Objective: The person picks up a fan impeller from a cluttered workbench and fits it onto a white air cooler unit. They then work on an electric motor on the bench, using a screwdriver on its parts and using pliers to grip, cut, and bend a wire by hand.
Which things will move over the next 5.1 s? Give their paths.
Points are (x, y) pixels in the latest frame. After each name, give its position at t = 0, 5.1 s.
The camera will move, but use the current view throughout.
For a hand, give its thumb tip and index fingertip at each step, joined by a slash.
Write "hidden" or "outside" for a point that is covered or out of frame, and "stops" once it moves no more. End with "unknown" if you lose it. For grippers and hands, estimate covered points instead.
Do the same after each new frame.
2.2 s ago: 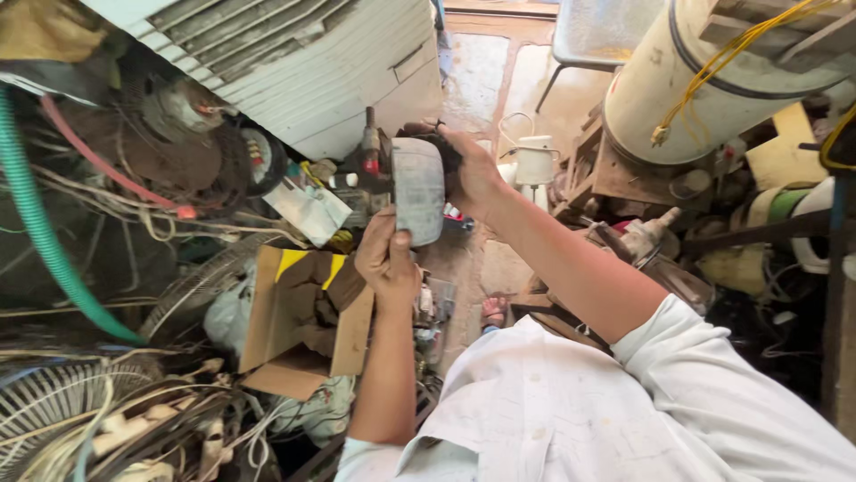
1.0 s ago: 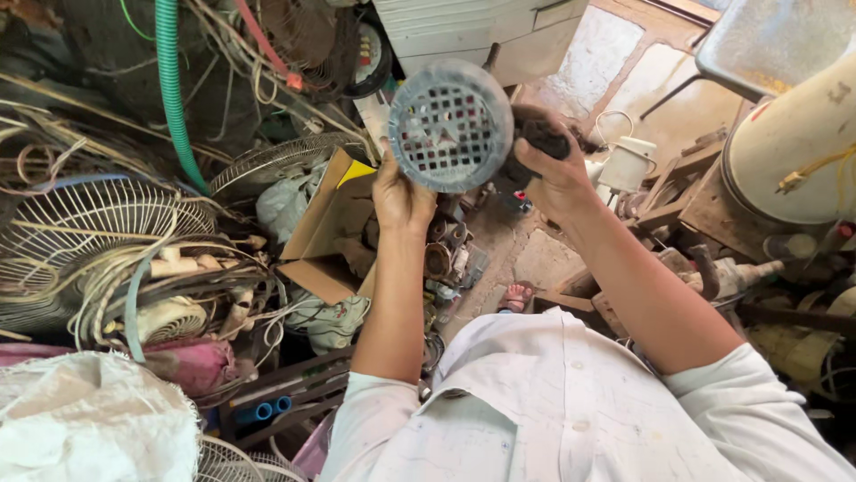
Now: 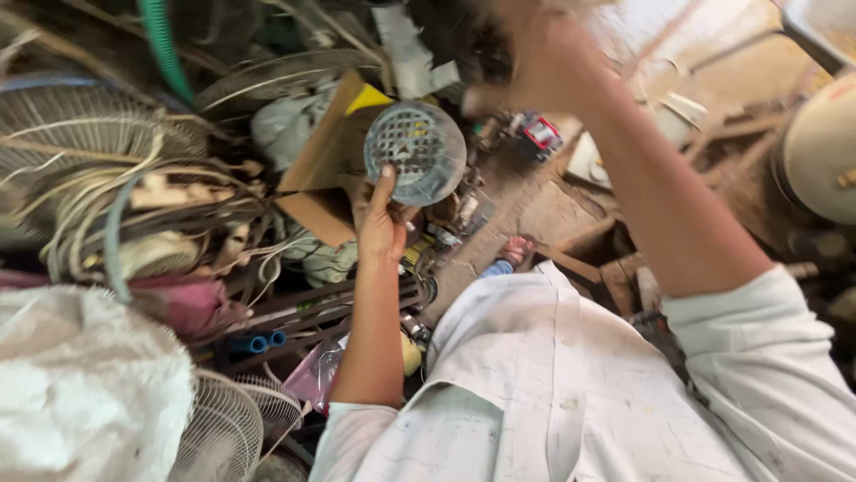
grey round fan cover: (415, 153) (671, 341)
left hand: (388, 168)/(389, 159) (652, 360)/(711, 319)
right hand: (484, 103)/(483, 19) (668, 368)/(666, 369)

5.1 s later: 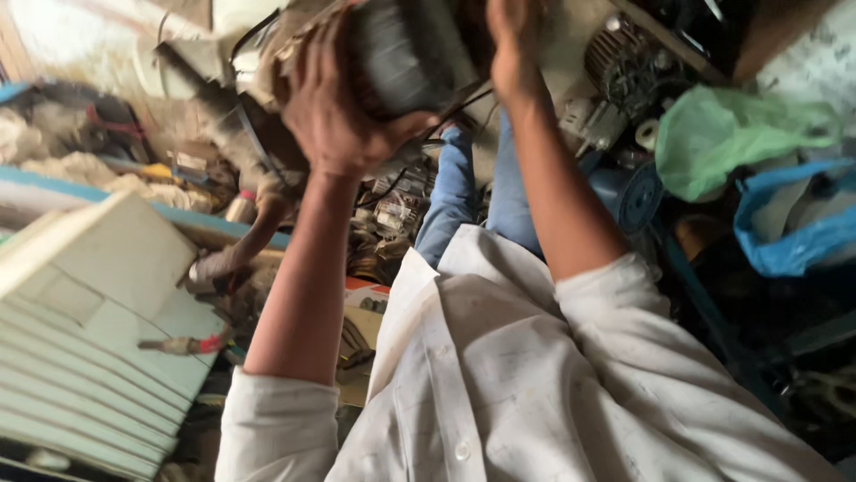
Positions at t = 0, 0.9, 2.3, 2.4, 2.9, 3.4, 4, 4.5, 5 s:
grey round fan cover: (408, 56) (388, 73) (392, 53) (394, 50) (402, 51) (413, 42) (415, 41) (416, 23) (419, 31)
electric pump motor: (321, 80) (352, 107) (348, 103) (354, 100) (357, 92) (359, 88) (363, 86) (356, 79) (359, 79)
left hand: (440, 113)/(338, 11) (388, 15)/outside (406, 74)/outside (407, 73)/outside (420, 78)/outside (440, 74)/outside (441, 51)/outside (439, 24)/outside (439, 28)/outside
right hand: (466, 16)/outside (415, 29)/(408, 19) outside outside outside outside unknown

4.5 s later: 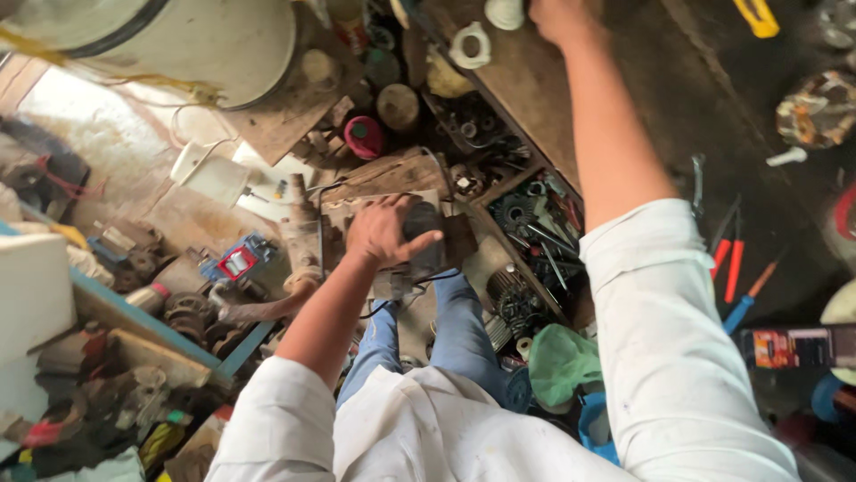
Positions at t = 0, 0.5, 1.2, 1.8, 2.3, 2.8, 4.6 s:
grey round fan cover: (423, 233) (421, 237) (407, 243) (417, 240) (422, 235) stops
yellow utility knife: (756, 13) (756, 13) (756, 13) (756, 13) (756, 13) (756, 13) outside
left hand: (439, 238)/(414, 197) (436, 240)/(407, 199) (418, 239)/(401, 200) (429, 239)/(407, 199) stops

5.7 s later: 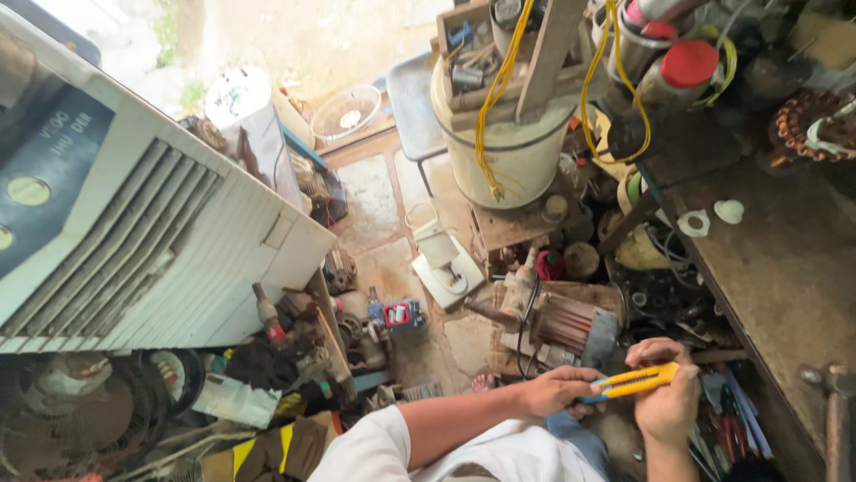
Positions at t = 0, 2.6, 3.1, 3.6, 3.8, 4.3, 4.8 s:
electric pump motor: (559, 325) (550, 341) (560, 333) (562, 331) (565, 329) (557, 339) (562, 334)
green-handled screwdriver: hidden hidden hidden hidden hidden (696, 437) (715, 337)
left hand: (597, 388)/(608, 394) (607, 364)/(575, 336) (612, 370)/(595, 313) (619, 358)/(595, 315) (621, 355)/(596, 314) (611, 371)/(591, 319) (622, 367)/(600, 302)

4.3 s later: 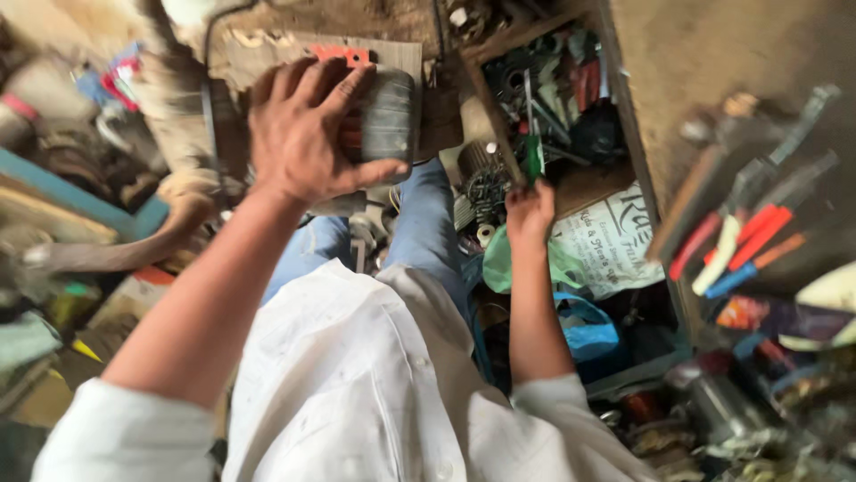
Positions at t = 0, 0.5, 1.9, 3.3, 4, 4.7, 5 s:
grey round fan cover: (388, 123) (396, 126) (403, 103) (404, 76) (394, 88) (380, 123) (373, 153)
electric pump motor: (314, 134) (319, 121) (324, 100) (330, 73) (312, 86) (325, 115) (305, 130)
green-handled screwdriver: (534, 145) (546, 117) outside outside outside (415, 263) (355, 281)
left hand: (404, 170)/(362, 67) (421, 154)/(364, 30) (417, 136)/(376, 49) (416, 117)/(374, 12) (407, 127)/(369, 29) (381, 142)/(332, 51) (371, 133)/(310, 40)
right hand: (546, 172)/(538, 172) (607, 100)/(630, 48) outside outside outside (422, 297)/(435, 269) (349, 289)/(364, 276)

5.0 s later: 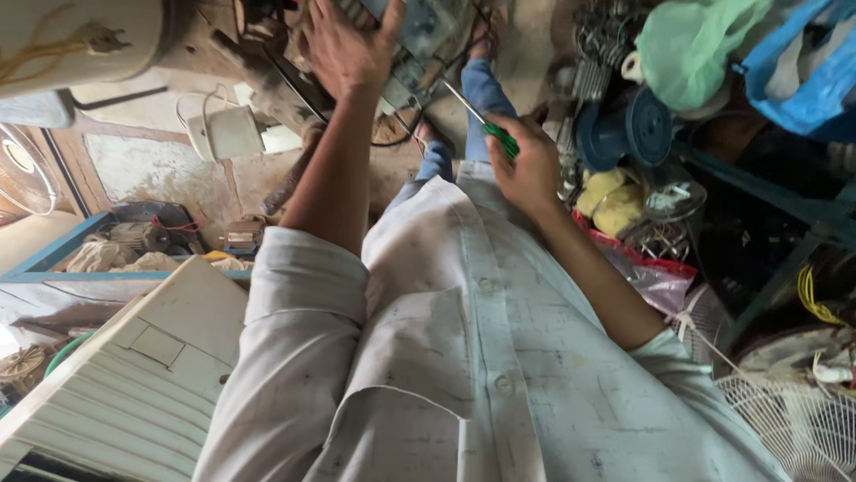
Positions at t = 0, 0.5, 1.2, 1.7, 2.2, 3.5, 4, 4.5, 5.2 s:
grey round fan cover: (421, 20) (399, 38) (369, 62) (369, 67) (385, 68) hidden hidden (410, 61) (413, 55)
electric pump motor: (368, 51) (356, 58) (338, 69) (332, 71) (345, 76) hidden hidden (358, 83) (362, 82)
green-handled screwdriver: (487, 125) (469, 126) (449, 122) (446, 123) (455, 131) (462, 123) (462, 118) (461, 119) (444, 101)
right hand: (488, 135)/(490, 114) (470, 134)/(471, 112) (451, 135)/(455, 115) (448, 133)/(452, 114) (456, 138)/(459, 120) (465, 132)/(467, 113) (468, 119)/(462, 118) (465, 131)/(465, 111) (457, 131)/(452, 107)

